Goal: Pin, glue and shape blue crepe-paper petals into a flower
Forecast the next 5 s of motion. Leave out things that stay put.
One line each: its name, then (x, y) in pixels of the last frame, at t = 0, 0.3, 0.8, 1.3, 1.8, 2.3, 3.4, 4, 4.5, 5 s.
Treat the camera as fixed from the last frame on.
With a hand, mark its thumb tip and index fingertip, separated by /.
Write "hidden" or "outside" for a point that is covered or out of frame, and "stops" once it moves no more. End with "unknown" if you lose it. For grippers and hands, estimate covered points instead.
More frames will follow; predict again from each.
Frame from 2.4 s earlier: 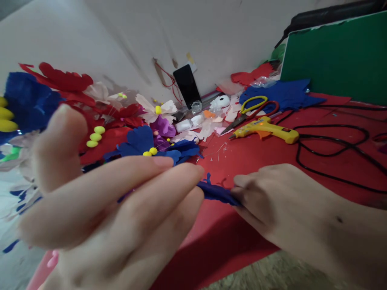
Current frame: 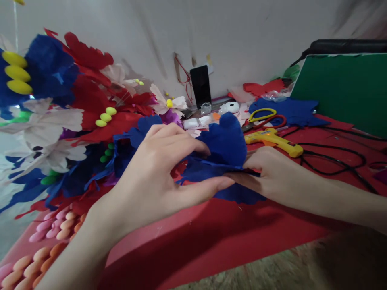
blue crepe-paper flower piece: (223, 164) (221, 165) (221, 162) (224, 156) (228, 151) (228, 145) (232, 153) (238, 145) stops
left hand: (226, 172)/(210, 163) (202, 164)/(204, 166) (206, 171)/(208, 175) (203, 161)/(205, 174) (208, 155)/(200, 172) (203, 158)/(186, 179) (216, 154)/(214, 144) (276, 212)/(258, 188) (258, 198)/(256, 187) (249, 195)/(252, 186)
right hand: (221, 175)/(233, 189) (222, 173)/(233, 182) (232, 167)/(244, 183) (226, 165)/(231, 171) (227, 160)/(232, 166) (230, 152)/(235, 157) (224, 148)/(233, 168) (226, 146)/(248, 159) (227, 143)/(246, 157) (229, 141)/(234, 154)

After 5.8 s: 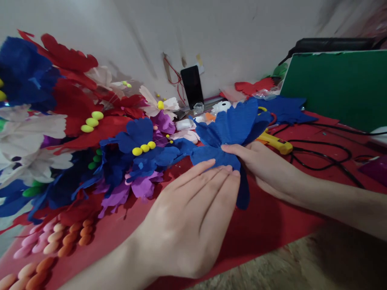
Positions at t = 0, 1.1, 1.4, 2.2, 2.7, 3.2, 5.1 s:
blue crepe-paper flower piece: (227, 147) (225, 152) (227, 149) (231, 140) (228, 151) (228, 156) (231, 167)
left hand: (226, 201)/(240, 181) (220, 185)/(228, 170) (214, 182)/(228, 166) (218, 181)/(228, 152) (216, 179)/(227, 159) (209, 181)/(227, 164) (215, 187)/(231, 172)
right hand: (219, 147)/(220, 154) (218, 157)/(210, 158) (220, 151)/(213, 154) (226, 138)/(234, 147) (219, 152)/(219, 158) (219, 157)/(213, 154) (221, 166)/(217, 168)

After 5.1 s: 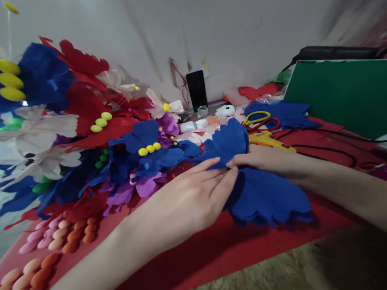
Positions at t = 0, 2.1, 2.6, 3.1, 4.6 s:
blue crepe-paper flower piece: (237, 169) (233, 162) (207, 157) (215, 162) (219, 159)
left hand: (222, 189)/(236, 174) (225, 183)/(227, 180) (197, 151)/(197, 166) (195, 138)/(193, 164) (222, 180)/(218, 191)
right hand: (226, 168)/(221, 170) (220, 158)/(215, 166) (238, 126)/(236, 145) (218, 174)/(209, 168) (232, 177)/(236, 185)

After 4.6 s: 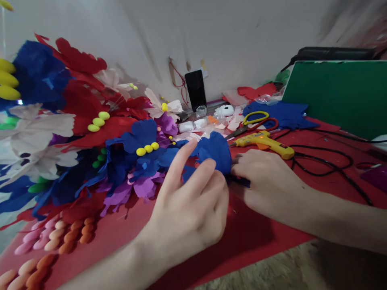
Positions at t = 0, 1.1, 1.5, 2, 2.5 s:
blue crepe-paper flower piece: (216, 160) (212, 160) (215, 161) (221, 152) (222, 158)
left hand: (219, 180)/(215, 192) (203, 170)/(206, 176) (205, 170)/(205, 183) (201, 155)/(193, 179) (203, 156)/(193, 161)
right hand: (229, 177)/(233, 185) (219, 174)/(235, 179) (219, 174)/(232, 179) (223, 167)/(240, 174) (220, 164)/(228, 168)

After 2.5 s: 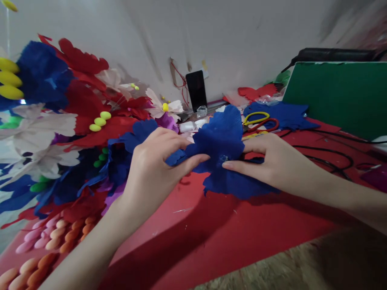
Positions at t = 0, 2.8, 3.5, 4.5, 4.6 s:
blue crepe-paper flower piece: (223, 158) (222, 169) (224, 163) (219, 161) (224, 168)
left hand: (204, 156)/(195, 161) (208, 157)/(197, 174) (185, 134)/(190, 131) (207, 167)/(215, 158) (214, 173)/(225, 166)
right hand: (221, 164)/(228, 168) (217, 172)/(213, 173) (216, 155)/(221, 166) (227, 160)/(219, 146) (230, 157)/(223, 154)

